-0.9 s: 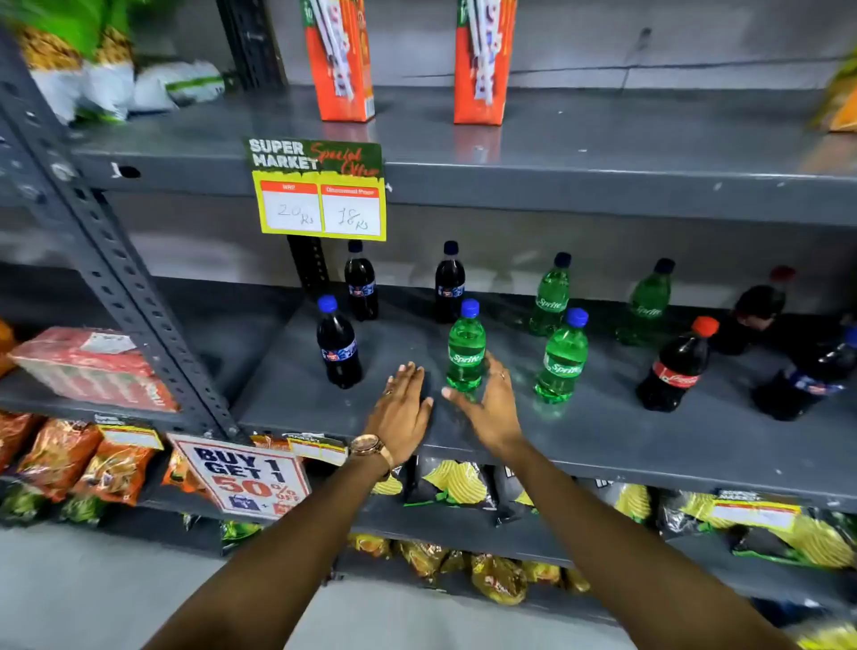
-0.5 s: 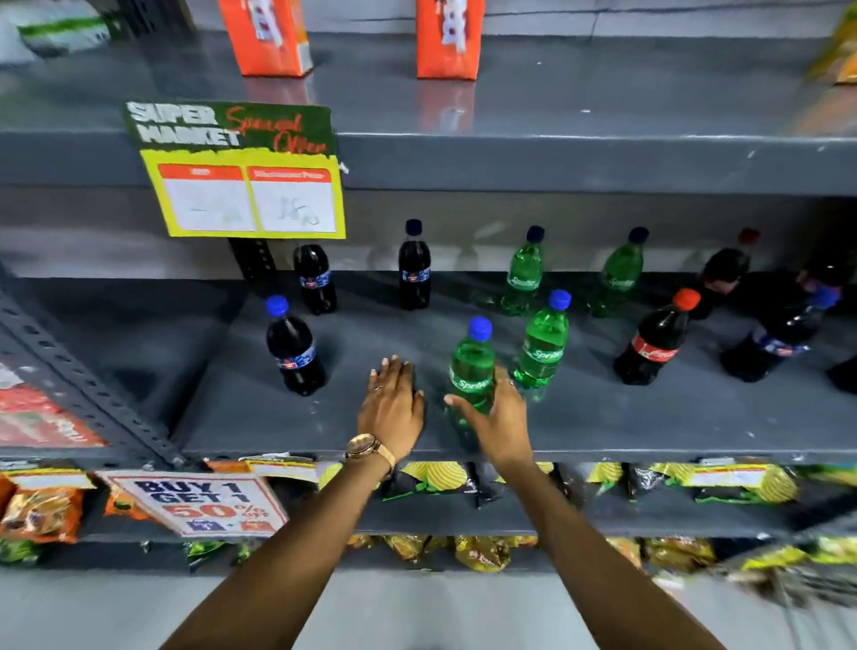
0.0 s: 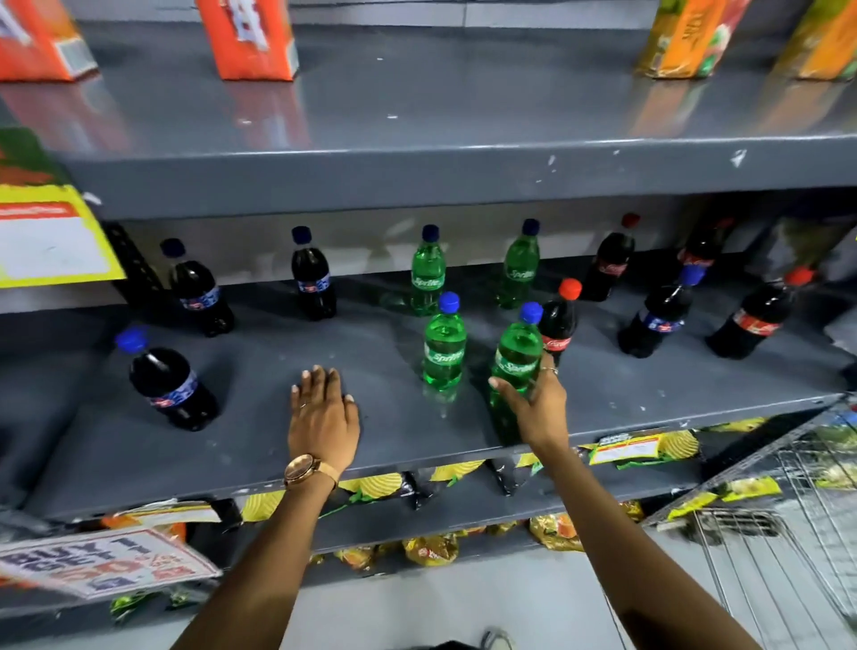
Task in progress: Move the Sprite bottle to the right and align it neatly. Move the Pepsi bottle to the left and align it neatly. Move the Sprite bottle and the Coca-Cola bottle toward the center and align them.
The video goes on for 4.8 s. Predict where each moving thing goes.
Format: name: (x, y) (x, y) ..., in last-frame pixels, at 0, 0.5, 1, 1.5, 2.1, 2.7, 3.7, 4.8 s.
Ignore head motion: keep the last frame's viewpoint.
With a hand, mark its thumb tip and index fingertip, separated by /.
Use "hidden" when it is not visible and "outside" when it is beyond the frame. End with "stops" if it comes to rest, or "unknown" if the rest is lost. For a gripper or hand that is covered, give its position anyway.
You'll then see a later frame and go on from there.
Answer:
green Sprite bottle: (517, 357) (506, 338) (506, 338) (506, 338) (506, 338) (506, 338) (506, 338) (529, 338)
Pepsi bottle with blue cap: (659, 316) (659, 316) (663, 316) (556, 389) (326, 352) (320, 357) stops
Coca-Cola bottle with red cap: (557, 326) (557, 326) (557, 326) (557, 326) (557, 326) (557, 326) (557, 326) (585, 334)
left hand: (345, 396)/(328, 369) (342, 394)/(326, 367) (346, 396)/(331, 369) (330, 402)/(319, 372) (286, 408)/(275, 376) (285, 408)/(273, 376) (284, 409)/(273, 377) (543, 368)/(506, 359)
right hand: (492, 380)/(519, 355) (543, 376)/(556, 369) (626, 335)/(652, 330) (522, 421)/(547, 400) (299, 391)/(331, 359) (304, 401)/(330, 368) (297, 408)/(331, 362) (563, 368)/(580, 347)

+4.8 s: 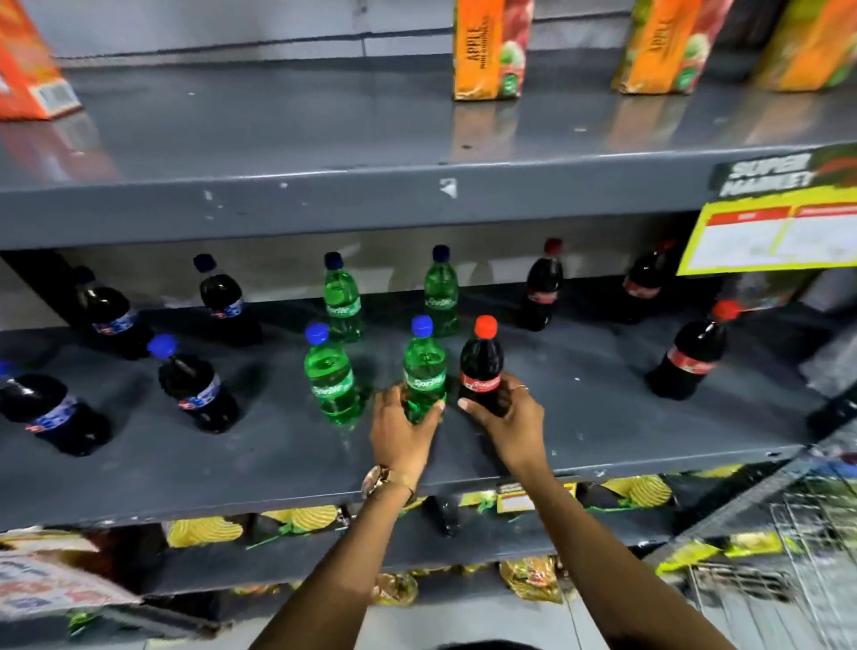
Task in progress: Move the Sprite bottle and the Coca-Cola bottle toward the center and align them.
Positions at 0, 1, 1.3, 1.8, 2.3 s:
green Sprite bottle: (424, 371) (466, 365) stops
Coca-Cola bottle with red cap: (481, 369) (581, 358) stops
left hand: (442, 404)/(409, 392) (488, 398)/(453, 385) (486, 403)/(454, 389) stops
right hand: (461, 404)/(480, 382) (554, 392)/(577, 378) stops

